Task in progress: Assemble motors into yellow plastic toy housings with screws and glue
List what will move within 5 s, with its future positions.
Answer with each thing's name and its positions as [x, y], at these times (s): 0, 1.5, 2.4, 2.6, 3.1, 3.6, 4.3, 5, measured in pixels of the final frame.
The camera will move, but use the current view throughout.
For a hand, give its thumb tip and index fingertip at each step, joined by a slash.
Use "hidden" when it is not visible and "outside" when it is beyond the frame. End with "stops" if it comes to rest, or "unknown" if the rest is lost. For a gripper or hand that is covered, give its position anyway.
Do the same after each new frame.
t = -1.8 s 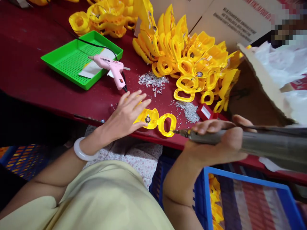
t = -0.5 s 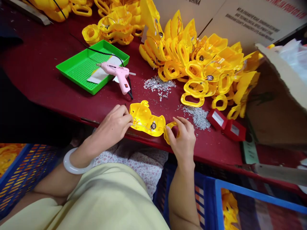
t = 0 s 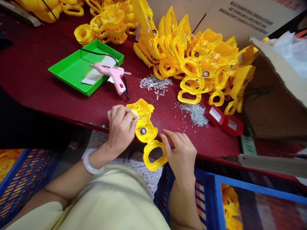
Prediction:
yellow plastic toy housing: [144, 130] [146, 132] [147, 132] [148, 131] [148, 130] [150, 130] [152, 133] [152, 131]
grey electric screwdriver: [278, 165] [278, 165] [278, 165] [299, 161] [260, 92] outside outside [298, 192]
left hand: [136, 118]/[135, 120] [141, 118]/[147, 111] [146, 115]/[146, 116] [146, 114]/[146, 115] [145, 116]/[146, 115] [142, 119]/[144, 119] [160, 146]/[161, 149] [157, 142]/[161, 135]
right hand: [163, 136]/[163, 131] [150, 115]/[147, 116] outside outside/[275, 140] [216, 87]/[219, 87] [243, 93]/[248, 93] outside [289, 183]/[304, 166]

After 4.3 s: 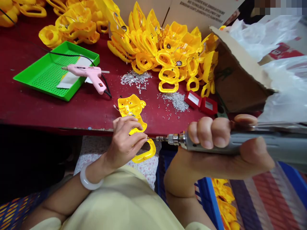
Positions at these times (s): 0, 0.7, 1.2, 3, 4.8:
grey electric screwdriver: [249, 144] [236, 144] [229, 134] [203, 94] [164, 72]
left hand: [144, 136]/[146, 138] [141, 133]/[143, 125] [129, 113]/[130, 115] [134, 110]/[131, 115] [131, 107]/[132, 113]
right hand: [254, 137]/[250, 122] [227, 137]/[231, 121] [218, 125]/[222, 109] [160, 80]/[160, 77] [137, 79]/[138, 81]

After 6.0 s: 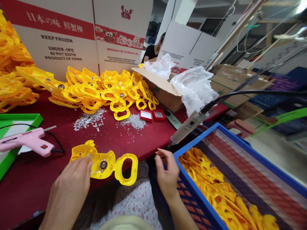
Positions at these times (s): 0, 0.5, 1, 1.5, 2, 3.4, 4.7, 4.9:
yellow plastic toy housing: [103, 165] [105, 164] [109, 159] [97, 163] [99, 163] [105, 158] [105, 162] [105, 162]
left hand: [90, 163]/[90, 157] [92, 165]/[91, 160] [50, 175]/[57, 161] [73, 187]/[84, 176] [97, 182]/[97, 176] [111, 164]/[110, 166] [110, 171]/[110, 165] [109, 167]/[111, 168]
right hand: [158, 156]/[158, 151] [137, 159]/[135, 157] [133, 143]/[131, 139] [113, 176]/[107, 166] [102, 178]/[100, 178] [118, 151]/[117, 149] [119, 162]/[118, 161] [114, 166]/[112, 167]

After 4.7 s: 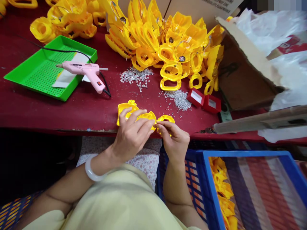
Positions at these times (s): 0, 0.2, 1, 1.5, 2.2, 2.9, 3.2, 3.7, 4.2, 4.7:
left hand: [152, 129]/[154, 124] [151, 125]/[151, 127] [139, 122]/[140, 124] [136, 127]/[138, 128] [136, 129]/[137, 130] [135, 127]/[137, 129] [136, 127]/[137, 129] [136, 126]/[138, 128] [136, 126]/[139, 127] [137, 126]/[141, 128]
right hand: [159, 125]/[157, 124] [154, 127]/[150, 127] [158, 123]/[158, 123] [160, 119]/[160, 123] [156, 118]/[156, 123] [160, 125]/[155, 120] [161, 126]/[155, 119] [163, 125]/[155, 121] [163, 125]/[155, 121] [155, 125]/[145, 125]

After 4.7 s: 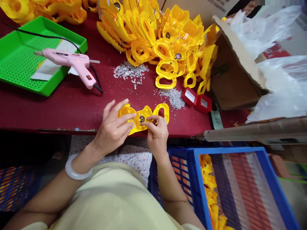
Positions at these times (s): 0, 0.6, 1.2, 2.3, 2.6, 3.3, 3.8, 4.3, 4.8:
yellow plastic toy housing: [141, 119] [142, 117] [143, 117] [142, 115] [140, 116] [139, 115] [109, 131] [109, 129] [107, 122]
left hand: [131, 125]/[135, 127] [136, 127]/[137, 129] [136, 125]/[137, 128] [128, 124]/[130, 125] [121, 106]/[123, 99] [121, 141]/[119, 133] [132, 151]/[127, 123] [134, 140]/[128, 113] [128, 126]/[126, 109]
right hand: [150, 124]/[139, 124] [150, 124]/[141, 123] [148, 123]/[146, 123] [157, 125]/[152, 118] [157, 129]/[153, 124] [149, 134]/[144, 126] [134, 122]/[128, 120] [141, 120]/[139, 121] [144, 129]/[143, 129]

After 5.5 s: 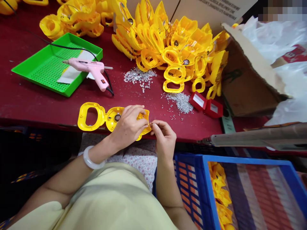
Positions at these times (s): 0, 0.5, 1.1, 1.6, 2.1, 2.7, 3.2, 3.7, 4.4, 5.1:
yellow plastic toy housing: [116, 119] [105, 121] [59, 121] [39, 122] [41, 123] stops
pink hot glue gun: [93, 69] [93, 69] [90, 72] [96, 78] [108, 92] [107, 93] [109, 92] [113, 94] [115, 93] [119, 98]
left hand: [147, 124]/[146, 125] [135, 121]/[136, 122] [89, 110]/[95, 111] [71, 103]/[76, 103] [68, 102]/[75, 102] [68, 102]/[75, 101] [68, 102]/[76, 101] [68, 102]/[75, 102] stops
right hand: [153, 124]/[152, 124] [145, 121]/[144, 122] [89, 77]/[92, 82] [90, 85]/[101, 94] [103, 101]/[115, 106] [104, 102]/[114, 107] [103, 101]/[116, 105] [107, 107]/[121, 110] [108, 106]/[123, 110] [110, 111]/[123, 117]

